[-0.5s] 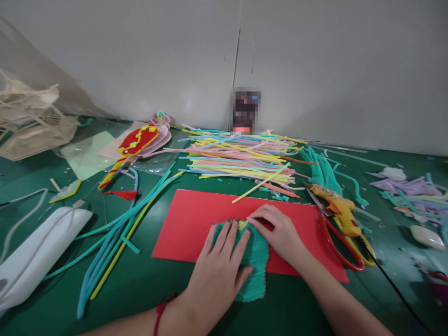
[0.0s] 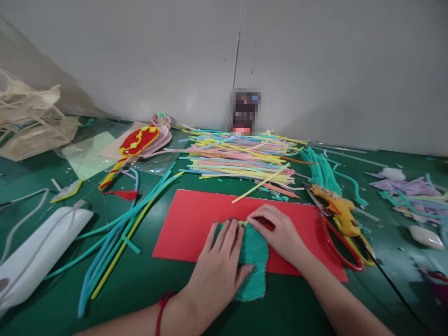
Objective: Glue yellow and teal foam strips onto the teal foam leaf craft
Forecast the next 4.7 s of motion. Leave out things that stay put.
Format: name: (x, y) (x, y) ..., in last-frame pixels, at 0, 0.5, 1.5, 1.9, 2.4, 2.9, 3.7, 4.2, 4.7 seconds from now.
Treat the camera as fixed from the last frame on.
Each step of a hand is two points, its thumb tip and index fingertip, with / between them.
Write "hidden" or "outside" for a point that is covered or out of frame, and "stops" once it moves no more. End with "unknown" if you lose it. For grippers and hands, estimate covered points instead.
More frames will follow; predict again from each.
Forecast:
teal leaf craft with yellow tip: (247, 259) (248, 259) (248, 259) (248, 259) (247, 258) (243, 259) (245, 230) (243, 232) (238, 256)
left hand: (253, 261)/(243, 229) (253, 260)/(244, 228) (253, 263)/(248, 230) (254, 263)/(247, 230) (250, 256)/(239, 225) (228, 231)/(223, 227) (227, 218)/(228, 198) (227, 214)/(225, 196) (229, 217)/(230, 219)
right hand: (250, 219)/(249, 220) (252, 223)/(249, 217) (249, 223)/(248, 223) (250, 223)/(248, 223) (250, 222)/(248, 222) (253, 215)/(250, 219) (259, 211)/(258, 200) (258, 215)/(257, 200) (249, 229)/(246, 210)

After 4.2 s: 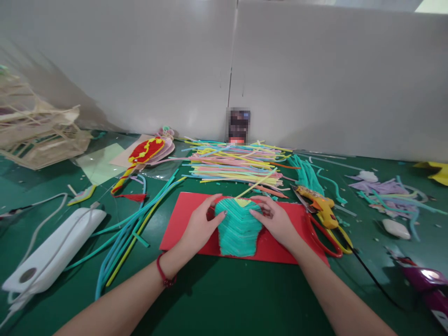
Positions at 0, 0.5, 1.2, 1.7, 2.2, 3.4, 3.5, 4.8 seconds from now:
teal leaf craft with yellow tip: (239, 227) (235, 246) (237, 241) (238, 236) (237, 242) (236, 236) stops
left hand: (224, 211)/(222, 197) (226, 213)/(227, 216) (223, 209)/(223, 215) (212, 199)/(212, 208) (222, 208)/(221, 214) (219, 209)/(218, 195) (218, 208)/(219, 194) (246, 248)/(249, 222)
right hand: (251, 211)/(250, 200) (243, 223)/(241, 208) (247, 217)/(244, 203) (248, 214)/(248, 200) (246, 218)/(244, 204) (247, 213)/(246, 202) (249, 211)/(247, 203) (255, 191)/(246, 188)

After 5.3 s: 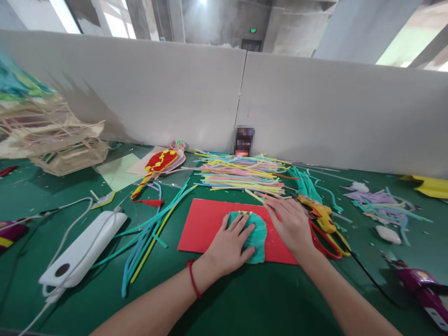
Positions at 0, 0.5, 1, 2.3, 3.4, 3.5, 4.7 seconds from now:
pale yellow strip: (264, 202) (261, 212) (269, 210) (266, 213) (271, 208) (270, 209) (264, 212)
right hand: (269, 208)/(263, 203) (260, 214)/(261, 216) (262, 214)/(262, 218) (257, 216)/(251, 219) (263, 210)/(258, 212) (262, 211)/(257, 213) (265, 215)/(264, 224)

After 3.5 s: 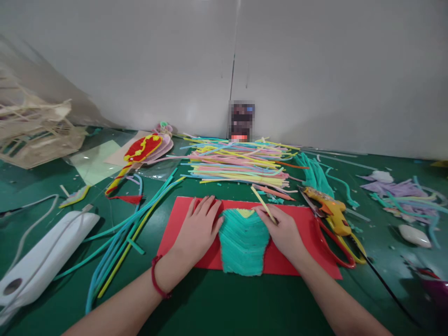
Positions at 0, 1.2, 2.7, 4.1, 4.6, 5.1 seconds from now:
pale yellow strip: (267, 210) (261, 213) (259, 218) (247, 228) stops
left hand: (221, 217)/(222, 204) (224, 225)/(227, 215) (239, 244)/(242, 225) (231, 235)/(234, 225) (234, 237)/(236, 221) (234, 237)/(237, 221)
right hand: (258, 211)/(253, 212) (261, 216)/(260, 224) (261, 223)/(262, 232) (249, 230)/(253, 239) stops

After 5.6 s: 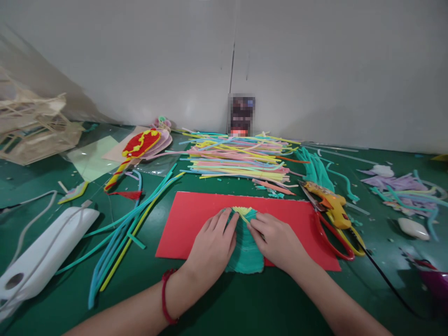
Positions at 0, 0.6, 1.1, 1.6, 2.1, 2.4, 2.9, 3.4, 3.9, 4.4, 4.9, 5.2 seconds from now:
pale yellow strip: (249, 223) (249, 224) (251, 224) (258, 229) (274, 232) (275, 231) (279, 221) (267, 197) (265, 209) (264, 210) (260, 204) (258, 203)
left hand: (233, 232)/(237, 216) (240, 238)/(245, 222) (242, 238)/(241, 218) (242, 238)/(241, 218) (242, 237)/(242, 218) (242, 238)/(242, 218) (242, 238)/(242, 218) (241, 238)/(242, 217) (241, 238)/(241, 217) (241, 239)/(244, 220) stops
right hand: (250, 224)/(254, 234) (251, 224)/(254, 234) (250, 224)/(254, 230) (249, 222)/(250, 220) (250, 219)/(247, 219) (250, 218)/(246, 219) (249, 218)/(245, 218) (246, 216)/(244, 218) (263, 231)/(255, 216) (256, 231)/(253, 212) (258, 227)/(252, 205) (256, 226)/(249, 205)

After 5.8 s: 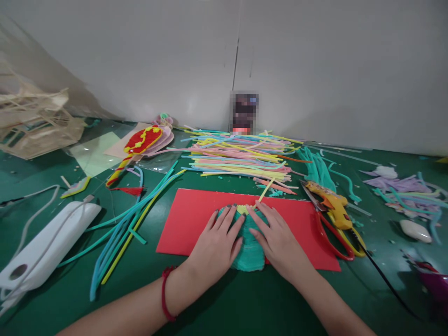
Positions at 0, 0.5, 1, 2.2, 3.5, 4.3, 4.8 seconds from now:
yellow hot glue gun: (334, 203) (334, 203) (334, 203) (334, 203) (334, 203) (332, 200) (344, 191)
right hand: (251, 230)/(246, 207) (247, 231)/(243, 209) (247, 231)/(243, 209) (247, 232)/(242, 211) (248, 230)/(248, 206) (331, 209)/(336, 220) (347, 200)/(351, 210)

